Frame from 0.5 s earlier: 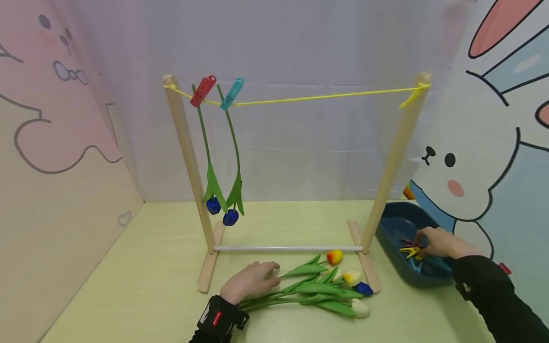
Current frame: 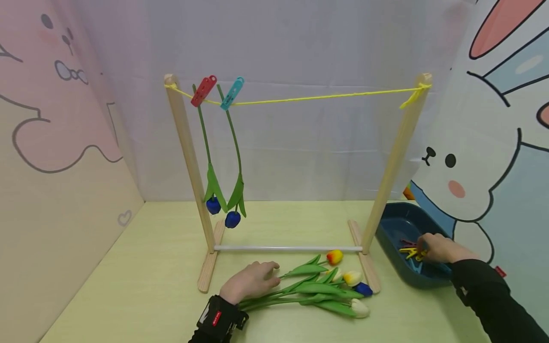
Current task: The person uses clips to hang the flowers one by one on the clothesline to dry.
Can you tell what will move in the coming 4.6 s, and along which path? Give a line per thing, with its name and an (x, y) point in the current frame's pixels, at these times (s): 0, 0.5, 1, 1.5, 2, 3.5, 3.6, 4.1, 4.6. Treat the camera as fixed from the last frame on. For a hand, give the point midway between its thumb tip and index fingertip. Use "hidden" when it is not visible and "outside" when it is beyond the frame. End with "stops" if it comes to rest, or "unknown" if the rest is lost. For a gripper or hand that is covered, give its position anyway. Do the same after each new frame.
yellow clothespin: hidden hidden (419, 243) (422, 237) (428, 234) (397, 222) stops
left hand: (279, 275) (279, 276) (280, 276) (280, 276) (280, 276) (277, 281) (276, 282) (275, 284) (273, 286)

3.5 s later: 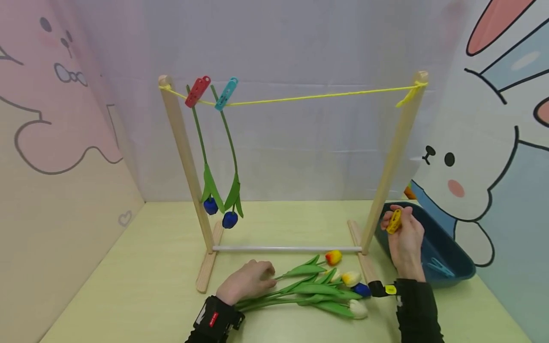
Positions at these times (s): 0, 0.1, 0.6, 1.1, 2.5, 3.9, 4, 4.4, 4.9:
red and yellow tulip: (283, 276) (283, 276) (283, 276) (283, 276) (281, 266) (277, 233) stops
left hand: (275, 281) (274, 282) (273, 284) (271, 286) (268, 271) (260, 239) (260, 237) (262, 232) (261, 229)

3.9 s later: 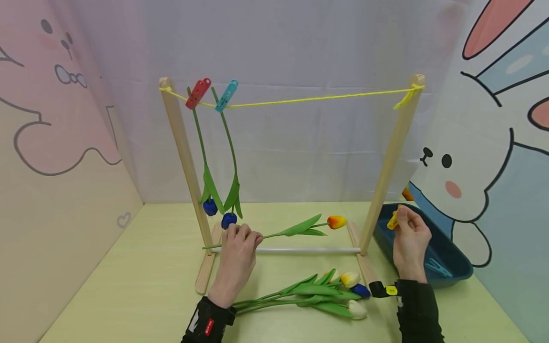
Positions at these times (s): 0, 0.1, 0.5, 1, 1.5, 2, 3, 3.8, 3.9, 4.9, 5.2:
yellow clothespin: (393, 220) (393, 220) (393, 220) (393, 220) (392, 220) (393, 219) (405, 199) (377, 159) (368, 153) (294, 111) (273, 97)
red and yellow tulip: (276, 234) (277, 232) (279, 230) (280, 234) (270, 224) (259, 233) (251, 208) (252, 186) (253, 184) (255, 165) (254, 161)
left hand: (260, 240) (260, 238) (261, 233) (261, 230) (251, 223) (240, 225) (243, 206) (255, 183) (256, 181) (257, 161) (257, 156)
right hand: (400, 207) (400, 207) (400, 207) (399, 207) (398, 207) (398, 207) (413, 193) (383, 159) (372, 153) (300, 109) (277, 93)

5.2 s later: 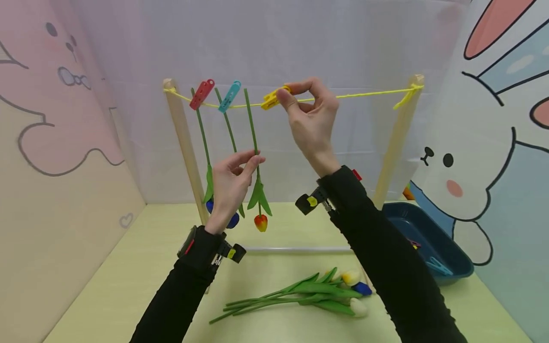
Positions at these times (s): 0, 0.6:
yellow clothespin: (275, 97) (259, 98)
right hand: (279, 93) (263, 87)

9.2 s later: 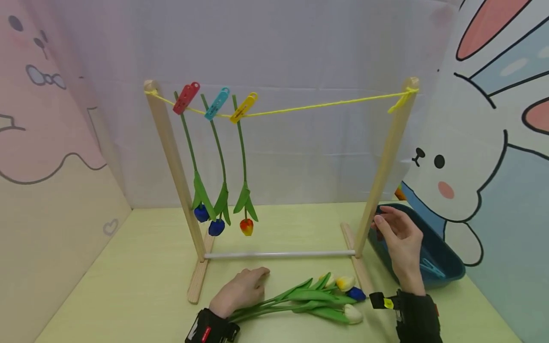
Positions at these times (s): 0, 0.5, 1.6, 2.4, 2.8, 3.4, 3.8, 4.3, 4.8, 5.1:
yellow and white tulip: (280, 297) (280, 297) (272, 294) (266, 277) (263, 262) (264, 255) (260, 253) (262, 248) (257, 242) (257, 237)
left hand: (266, 282) (270, 296) (267, 295) (261, 280) (261, 266) (264, 259) (264, 256) (264, 252) (264, 245) (258, 239)

